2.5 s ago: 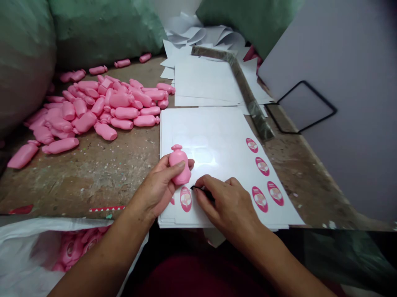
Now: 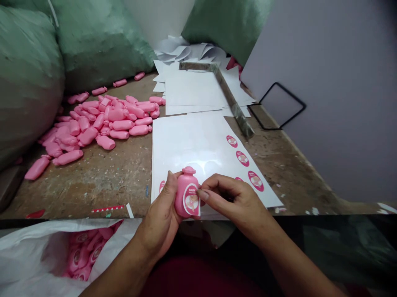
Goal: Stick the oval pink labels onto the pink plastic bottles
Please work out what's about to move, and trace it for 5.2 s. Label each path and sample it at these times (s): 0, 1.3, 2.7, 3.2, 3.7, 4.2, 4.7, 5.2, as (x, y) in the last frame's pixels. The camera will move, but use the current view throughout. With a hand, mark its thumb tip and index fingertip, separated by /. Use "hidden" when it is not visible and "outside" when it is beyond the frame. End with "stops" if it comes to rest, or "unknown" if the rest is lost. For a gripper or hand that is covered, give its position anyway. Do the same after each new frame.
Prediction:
pink plastic bottle: (69, 158) (69, 158) (69, 158) (69, 158) (69, 158) (106, 169) (178, 175) (183, 172)
black pointed tool: (223, 195) (220, 184) hidden hidden (252, 181) (236, 187) (227, 189) (224, 189)
white label backing sheet: (202, 157) (202, 157) (202, 157) (202, 157) (197, 166) (199, 166) (196, 160) (196, 160)
left hand: (172, 169)/(192, 172) (204, 199)/(196, 173) (35, 165)/(29, 160) (81, 133)/(78, 130) (103, 144)/(103, 136) (115, 175)/(120, 173) (191, 179)/(183, 166) (195, 170)/(187, 160)
right hand: (199, 191)/(201, 200) (208, 180)/(207, 183) unknown

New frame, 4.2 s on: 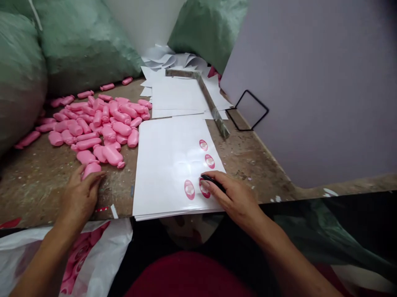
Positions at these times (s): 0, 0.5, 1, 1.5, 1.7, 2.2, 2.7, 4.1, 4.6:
pink plastic bottle: (91, 172) (161, 173) (166, 170) (167, 170) (166, 170) (166, 170) (179, 186) (117, 207) hidden
black pointed tool: (212, 181) (205, 184) (202, 184) (204, 184) (202, 183) (209, 182) (209, 181) (224, 171) (224, 169)
left hand: (99, 177)/(106, 175) (170, 175)/(165, 164) (175, 167)/(169, 160) (172, 165)/(168, 159) (173, 165)/(169, 159) (171, 162)/(169, 159) (167, 159)/(186, 167) (115, 212)/(125, 193) (106, 164)/(112, 157)
right hand: (204, 181)/(200, 179) (198, 181)/(195, 184) (196, 179)/(195, 184) (197, 179)/(196, 183) (193, 179)/(194, 183) (190, 179)/(200, 187) (187, 179)/(192, 188) (207, 167)/(210, 175) (210, 169)/(211, 172)

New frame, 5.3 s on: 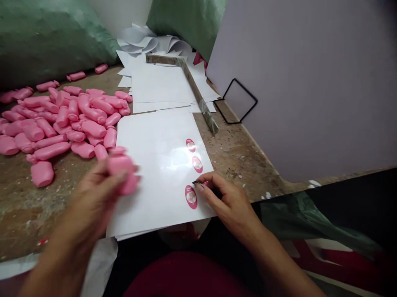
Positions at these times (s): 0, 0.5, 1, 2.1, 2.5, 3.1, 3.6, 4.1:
pink plastic bottle: (122, 172) (172, 171) stops
left hand: (130, 166)/(122, 155) (178, 165)/(173, 156) stops

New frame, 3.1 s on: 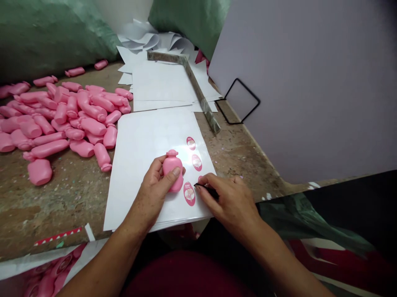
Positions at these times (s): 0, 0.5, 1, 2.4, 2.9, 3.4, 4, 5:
pink plastic bottle: (172, 172) (173, 172) (172, 172) (181, 198) (179, 198) (180, 199) (181, 206) hidden
oval pink label: (189, 194) (189, 194) (189, 194) (184, 204) (182, 203) (181, 205) (183, 211) hidden
black pointed tool: (208, 190) (209, 189) (208, 190) (219, 196) (216, 196) (218, 187) (211, 189) (226, 195)
left hand: (181, 166)/(175, 156) (180, 166)/(175, 156) (180, 165)/(175, 156) (163, 171)/(187, 174) (165, 173)/(186, 174) (192, 195)/(187, 178) (205, 235)/(190, 183) (105, 227)/(107, 199)
right hand: (199, 185)/(199, 187) (199, 186)/(199, 188) (199, 186)/(198, 188) (192, 191)/(194, 200) (188, 189)/(192, 200) (198, 183)/(199, 188) (191, 194)/(194, 192) (219, 191)/(214, 185)

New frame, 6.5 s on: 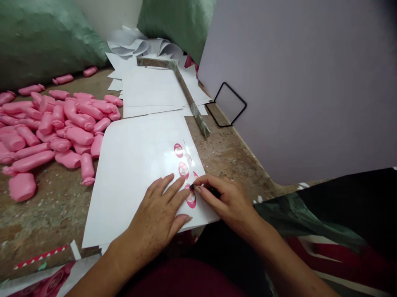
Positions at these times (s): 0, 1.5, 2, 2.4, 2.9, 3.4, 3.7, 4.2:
pink plastic bottle: (87, 168) (66, 167) (178, 178) (165, 176) (167, 180) (174, 215) stops
oval pink label: (190, 196) (190, 196) (190, 196) (190, 196) (212, 194) (181, 226) (179, 221) (180, 219)
black pointed tool: (209, 191) (211, 190) (220, 190) (212, 187) (212, 197) (213, 213) (213, 212) (212, 210)
left hand: (186, 214)/(190, 190) (72, 170)/(72, 167) (189, 181)/(180, 167) (173, 169)/(169, 166) (174, 174)/(171, 169) (159, 191)/(180, 187) (157, 189)/(181, 187) (167, 195)/(181, 186)
right hand: (198, 185)/(194, 188) (201, 190)/(201, 188) (211, 190)/(207, 187) (204, 187)/(202, 185) (213, 183)/(220, 191) (189, 209)/(190, 218) (187, 205)/(190, 214) (187, 204)/(190, 211)

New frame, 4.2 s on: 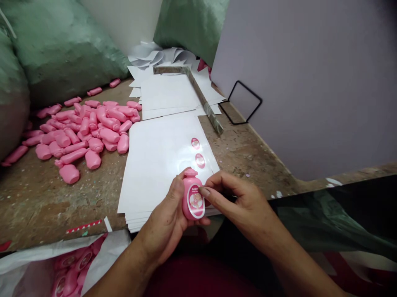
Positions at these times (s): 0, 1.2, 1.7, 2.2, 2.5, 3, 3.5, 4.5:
pink plastic bottle: (192, 195) (94, 229) hidden hidden hidden hidden hidden hidden
pink plastic bottle: (93, 160) (93, 160) (92, 162) (155, 172) (201, 180) (202, 182) (199, 179) (184, 184)
oval pink label: (196, 201) (91, 232) hidden hidden hidden hidden hidden hidden
oval pink label: (200, 161) (200, 161) (200, 161) (200, 161) (200, 161) (200, 161) (200, 161) (198, 198)
black pointed tool: (226, 194) (218, 170) (225, 165) (225, 178) (216, 163) (213, 162) (214, 161) hidden
left hand: (184, 176)/(196, 173) (96, 226)/(109, 208) (91, 160)/(90, 159) unknown
right hand: (202, 188)/(205, 196) (219, 170)/(215, 173) (225, 167)/(219, 168) (219, 176)/(210, 174) (212, 161)/(207, 161) (208, 160)/(206, 162) (210, 159)/(207, 161) (201, 181)/(207, 191)

